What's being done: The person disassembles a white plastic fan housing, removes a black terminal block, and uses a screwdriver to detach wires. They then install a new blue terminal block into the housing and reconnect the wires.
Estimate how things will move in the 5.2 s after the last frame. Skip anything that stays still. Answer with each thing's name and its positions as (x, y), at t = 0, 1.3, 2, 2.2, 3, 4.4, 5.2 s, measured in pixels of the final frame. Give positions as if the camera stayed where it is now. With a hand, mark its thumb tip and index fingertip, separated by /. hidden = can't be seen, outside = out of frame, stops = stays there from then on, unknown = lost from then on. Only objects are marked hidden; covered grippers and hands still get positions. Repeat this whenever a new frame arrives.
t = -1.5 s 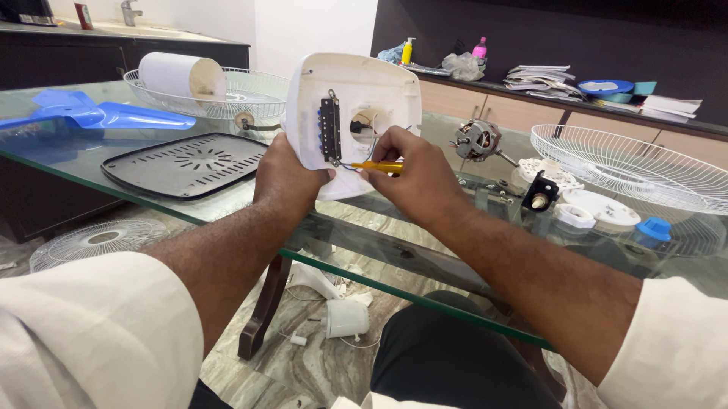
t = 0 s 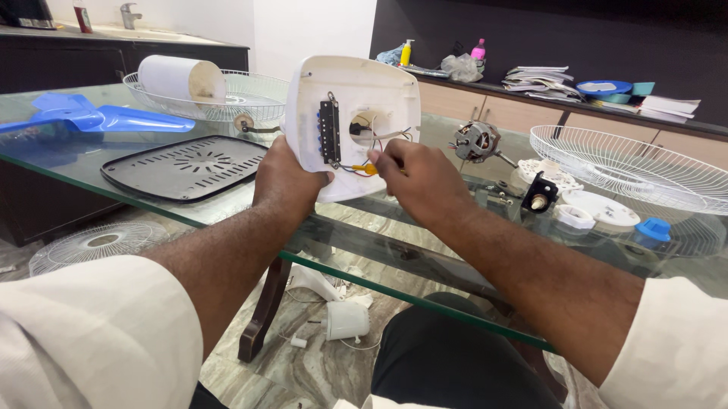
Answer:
yellow screwdriver: (369, 169) (377, 167) (379, 169) (379, 170) (388, 145) (379, 105) (376, 97)
left hand: (330, 177)/(306, 152) (328, 177)/(307, 151) (331, 178)/(307, 152) (331, 178)/(307, 152) (333, 171)/(301, 141) (333, 125)/(333, 66) (334, 125)/(336, 65)
right hand: (371, 157)/(383, 175) (360, 173)/(374, 164) (362, 174)/(380, 170) (364, 167)/(381, 172) (380, 148)/(390, 145) (371, 100)/(386, 107) (367, 97)/(384, 95)

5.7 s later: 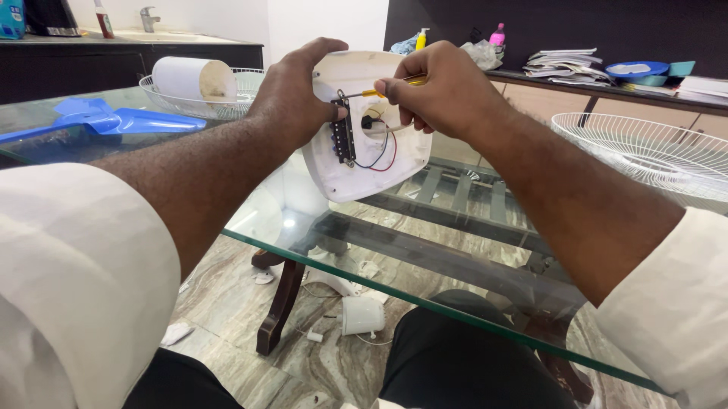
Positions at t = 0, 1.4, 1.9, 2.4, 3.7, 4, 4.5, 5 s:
right hand: (379, 86)/(397, 107) (369, 104)/(384, 89) (380, 89)/(397, 104) (377, 81)/(396, 92) (374, 93)/(401, 95) (369, 90)/(394, 83) (374, 72)/(386, 80) (364, 89)/(386, 73)

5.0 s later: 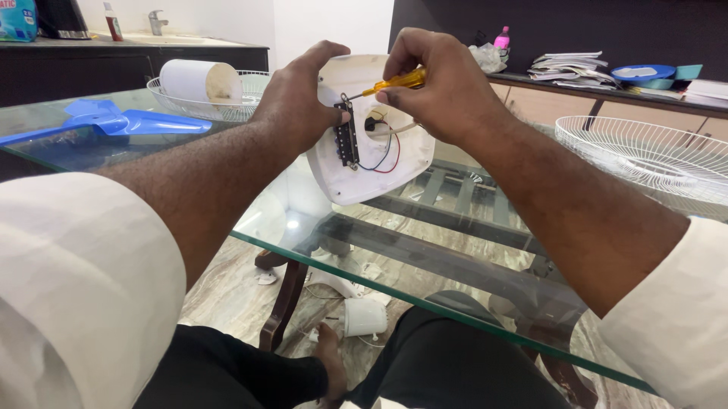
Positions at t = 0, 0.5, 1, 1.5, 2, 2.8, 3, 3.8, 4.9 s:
right hand: (369, 91)/(391, 76) (375, 88)/(395, 80) (375, 88)/(401, 80) (382, 93)/(401, 88) (376, 85)/(393, 77) (382, 65)/(393, 83) (383, 85)/(400, 101) (390, 82)/(373, 83) (372, 111)/(377, 115)

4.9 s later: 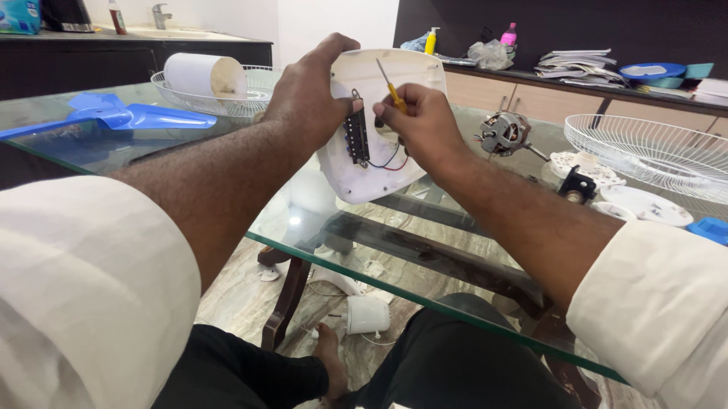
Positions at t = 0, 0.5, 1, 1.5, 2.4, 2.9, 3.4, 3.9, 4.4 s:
white plastic fan base housing: (374, 123) (381, 121) (388, 116) (384, 117) (377, 114) (381, 103) (383, 104) (384, 104) (382, 111)
black switch block with blue buttons: (356, 133) (357, 130) (362, 121) (358, 121) (352, 119) (354, 118) stops
yellow screwdriver: (392, 91) (394, 154) (392, 158) (393, 159) (427, 160) (374, 122) (357, 130) (359, 130) (391, 146)
left hand: (358, 105)/(355, 51) (362, 105)/(359, 42) (361, 166)/(318, 63) (354, 171)/(310, 70) (348, 163)/(302, 74) (351, 168)/(312, 68) (357, 172)/(317, 71) stops
right hand: (375, 108)/(380, 112) (388, 178)/(390, 173) (386, 184)/(392, 179) (390, 178)/(395, 174) (417, 180)/(429, 178) (352, 136)/(369, 136) (347, 140)/(371, 135) (347, 141)/(370, 137) (385, 170)/(388, 169)

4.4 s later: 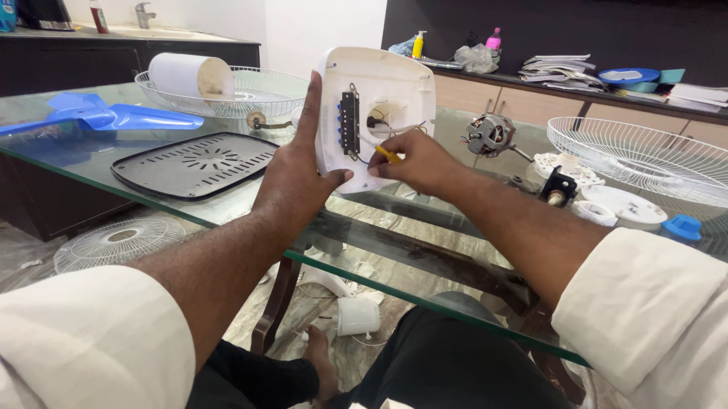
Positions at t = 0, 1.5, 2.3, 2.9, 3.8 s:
black switch block with blue buttons: (349, 123) (351, 123) (362, 129) (386, 162) (389, 203)
yellow screwdriver: (382, 150) (402, 112) (366, 111) (422, 145) (414, 185)
left hand: (347, 178)/(308, 76) (348, 167)/(311, 75) (350, 171)/(310, 76) (348, 157)/(299, 89) (331, 148)/(309, 113)
right hand: (376, 174)/(379, 172) (379, 131)/(395, 146) (352, 128)/(370, 121) (396, 168)/(401, 166) (401, 219)/(398, 193)

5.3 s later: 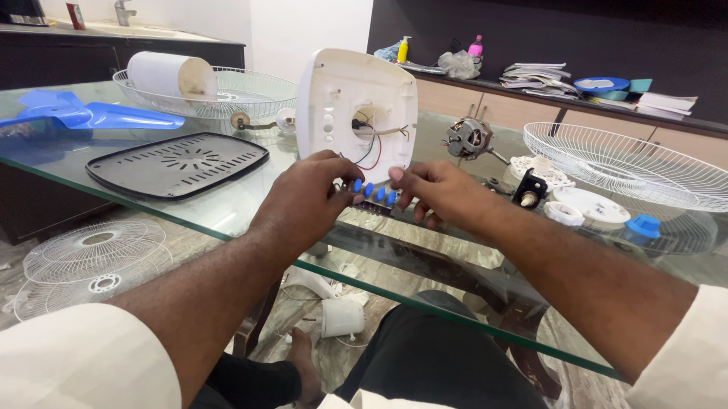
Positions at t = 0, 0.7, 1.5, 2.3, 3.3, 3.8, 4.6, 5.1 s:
black switch block with blue buttons: (374, 197) (370, 178) (374, 173) (372, 175) stops
left hand: (357, 196)/(359, 181) (362, 197)/(353, 155) (357, 192)/(355, 153) (364, 198)/(348, 168) (359, 193)/(343, 162) (358, 196)/(340, 166) (357, 186)/(347, 155) (366, 192)/(347, 155)
right hand: (395, 172)/(396, 193) (389, 189)/(391, 170) (384, 199)/(392, 162) (378, 201)/(393, 165) (381, 204)/(392, 167) (385, 199)/(393, 168) (381, 200)/(395, 167) (382, 199)/(396, 173)

